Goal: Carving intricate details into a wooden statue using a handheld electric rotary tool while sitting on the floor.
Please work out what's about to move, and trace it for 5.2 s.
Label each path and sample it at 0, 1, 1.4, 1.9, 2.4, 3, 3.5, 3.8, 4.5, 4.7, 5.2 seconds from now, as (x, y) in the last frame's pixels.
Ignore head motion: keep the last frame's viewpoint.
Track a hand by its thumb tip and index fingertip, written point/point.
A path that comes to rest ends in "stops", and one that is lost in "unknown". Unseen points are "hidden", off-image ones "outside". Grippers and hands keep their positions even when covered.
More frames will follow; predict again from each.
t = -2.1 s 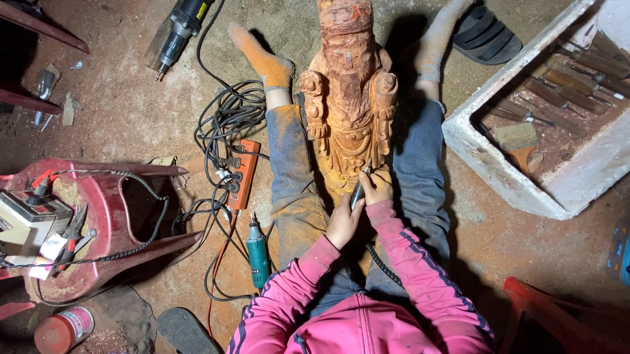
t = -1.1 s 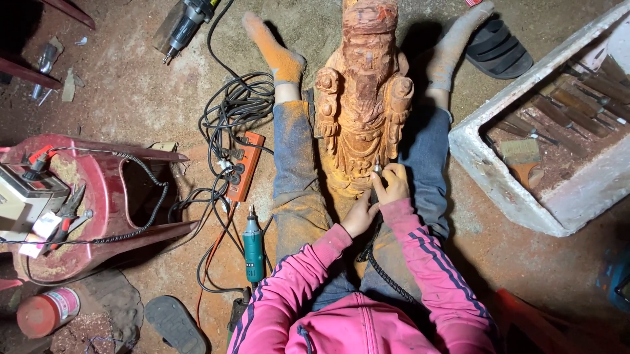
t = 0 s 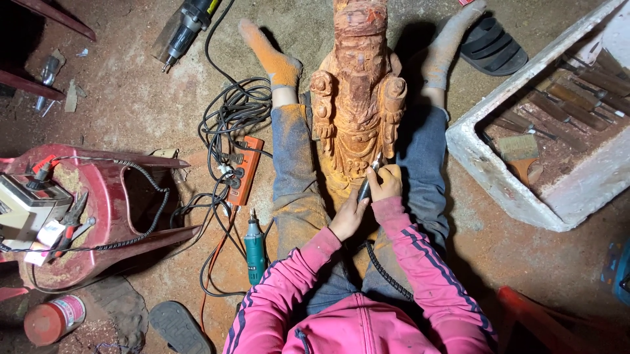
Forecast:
dark rotary carving handpiece with coiled cord: (367, 185) (365, 186) (369, 186) (372, 184) (375, 188) (378, 178) (377, 186) (381, 187) (386, 185) (386, 190) (395, 182)
left hand: (369, 199)/(366, 197) (368, 200)/(363, 201) (373, 200)/(367, 202) (375, 197)/(370, 200) (379, 204)/(374, 198) (381, 199)/(377, 194) (382, 205)/(378, 198) (388, 209)/(384, 201) (397, 201)/(393, 194) (399, 207)/(394, 201) (413, 202)/(407, 194)
right hand: (367, 169)/(376, 182) (366, 169)/(374, 183) (370, 168)/(377, 182) (374, 163)/(378, 170) (371, 172)/(380, 182) (375, 162)/(384, 176) (376, 170)/(386, 186) (378, 173)/(388, 188) (381, 169)/(389, 181) (380, 175)/(387, 186) (386, 171)/(395, 177)

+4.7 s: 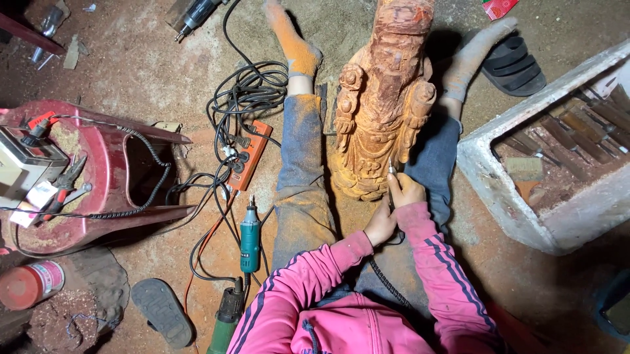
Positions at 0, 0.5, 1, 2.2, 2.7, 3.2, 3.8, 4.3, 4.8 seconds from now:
dark rotary carving handpiece with coiled cord: (392, 192) (401, 184) (400, 184) (365, 185) (369, 185) (377, 192) (377, 191) (376, 185) (378, 181)
left hand: (403, 209)/(398, 203) (417, 206)/(412, 198) (419, 206)/(410, 195) (368, 195)/(360, 195) (376, 197)/(366, 198) (382, 205)/(378, 210) (381, 200)/(379, 206) (380, 197)/(374, 201) (385, 195)/(377, 193)
right hand: (388, 176)/(393, 187) (395, 172)/(403, 179) (393, 173)/(402, 180) (370, 172)/(373, 183) (372, 173)/(376, 179) (374, 174)/(380, 177) (377, 168)/(382, 173) (379, 165)/(379, 168) (382, 163)/(385, 166)

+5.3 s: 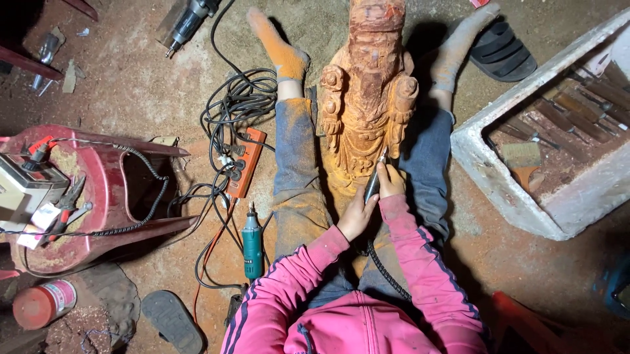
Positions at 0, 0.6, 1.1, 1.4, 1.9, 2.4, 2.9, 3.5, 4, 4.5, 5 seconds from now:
dark rotary carving handpiece with coiled cord: (374, 183) (375, 188) (380, 197) (382, 199) (382, 196) (381, 195) (378, 206) (380, 199) (378, 199) (372, 218) (358, 235)
left hand: (380, 196)/(374, 193) (381, 203)/(374, 201) (384, 213)/(378, 209) (386, 213)/(382, 219) (384, 208)/(381, 216) (383, 209)/(381, 214) (380, 220)/(377, 225) (382, 215)/(380, 217) (379, 213)/(376, 217) (371, 234)/(368, 233) (361, 247)/(361, 249)
right hand: (379, 164)/(381, 166) (377, 171)/(381, 175) (378, 181)/(385, 187) (381, 181)/(386, 187) (380, 175)/(385, 180) (379, 177)/(384, 181) (378, 189)/(383, 194) (380, 180)/(385, 186) (377, 178)/(383, 184) (372, 200)/(376, 205) (351, 220)/(362, 228)

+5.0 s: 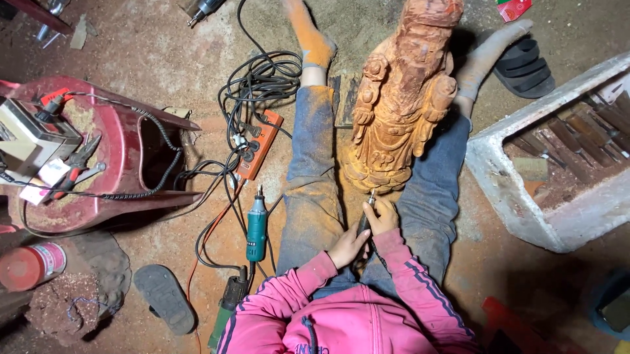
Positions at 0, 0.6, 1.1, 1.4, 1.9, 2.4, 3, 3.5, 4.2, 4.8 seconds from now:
dark rotary carving handpiece with coiled cord: (365, 218) (349, 209) (336, 148) (341, 143) (343, 137) (340, 141) (338, 145) (342, 142) (340, 142) (337, 146)
left hand: (367, 230)/(365, 233) (353, 220)/(349, 203) (329, 155)/(342, 141) (332, 146)/(346, 135) (334, 142)/(349, 131) (330, 144)/(344, 133) (327, 150)/(343, 136) (332, 145)/(347, 133) (329, 146)/(346, 134) (326, 152)/(340, 139)
right hand: (362, 203)/(370, 212) (357, 192)/(358, 197) (356, 136)/(353, 140) (362, 140)/(355, 139) unknown

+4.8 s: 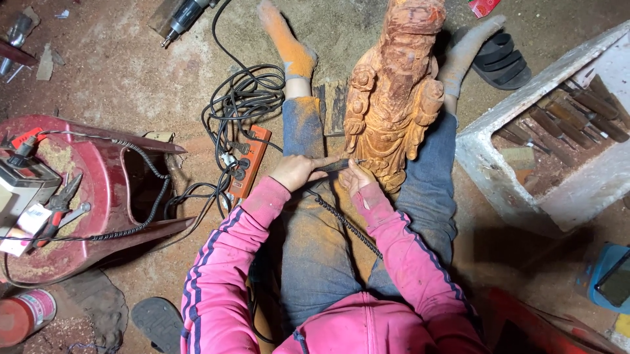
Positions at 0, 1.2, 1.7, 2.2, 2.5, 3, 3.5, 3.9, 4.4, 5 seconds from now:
dark rotary carving handpiece with coiled cord: (333, 166) (333, 169) (341, 217) (370, 258) (372, 258) (372, 252) (369, 253) (378, 258) (381, 263) (364, 265)
left hand: (324, 175)/(336, 160) (326, 179)/(337, 163) (344, 232)/(346, 206) (378, 283)/(369, 248) (378, 283)/(364, 247) (374, 277)/(362, 241) (372, 280)/(360, 243) (379, 286)/(372, 248) (383, 290)/(376, 250) (369, 293)/(359, 254)
right hand: (351, 159)/(344, 159) (349, 156)/(345, 157) (351, 196)/(349, 194) (372, 235)/(371, 244) (372, 236)/(370, 246) (374, 233)/(367, 239) (373, 233)/(364, 239) (382, 236)/(373, 243) (388, 243)/(377, 250) (367, 241)/(360, 247)

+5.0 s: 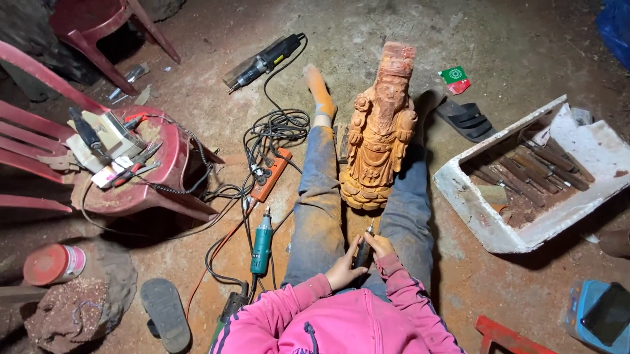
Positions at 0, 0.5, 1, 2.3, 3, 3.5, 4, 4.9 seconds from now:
dark rotary carving handpiece with coiled cord: (362, 251) (366, 253) (371, 228) (368, 178) (371, 173) (372, 174) (375, 172) (381, 171)
left hand: (364, 271)/(359, 233) (371, 271)/(363, 235) (373, 234)/(373, 212) (370, 181)/(373, 167) (371, 178)/(373, 163) (373, 176)/(374, 162) (377, 175)/(376, 161) (380, 173)/(379, 160)
right hand: (367, 233)/(361, 241) (366, 233)/(364, 243) (373, 219)/(373, 231) (372, 167)/(375, 179) (373, 166)/(376, 177) (375, 165)/(378, 176) (377, 163)/(378, 175) (381, 163)/(382, 177)

